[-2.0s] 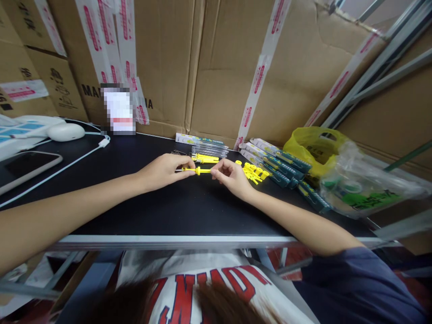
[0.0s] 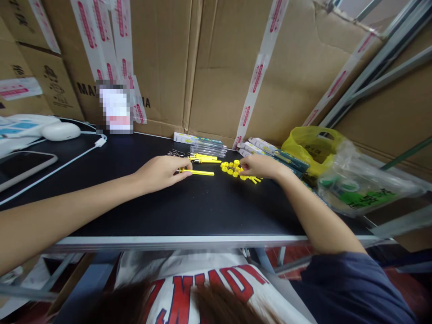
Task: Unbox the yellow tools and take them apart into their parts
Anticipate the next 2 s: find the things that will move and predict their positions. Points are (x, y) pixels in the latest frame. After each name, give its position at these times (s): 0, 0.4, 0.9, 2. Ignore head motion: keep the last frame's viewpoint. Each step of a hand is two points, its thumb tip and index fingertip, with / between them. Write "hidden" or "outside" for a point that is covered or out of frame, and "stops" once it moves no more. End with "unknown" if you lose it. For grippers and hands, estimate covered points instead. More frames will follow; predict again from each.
yellow tool shaft: (198, 172) (201, 176) (210, 155) (213, 165)
left hand: (190, 173)/(188, 174) (193, 177)/(192, 177) (193, 175)/(198, 166) (194, 184)/(197, 186)
right hand: (240, 173)/(247, 171) (209, 182)/(210, 179) (217, 157)/(220, 158) (219, 140)/(218, 139)

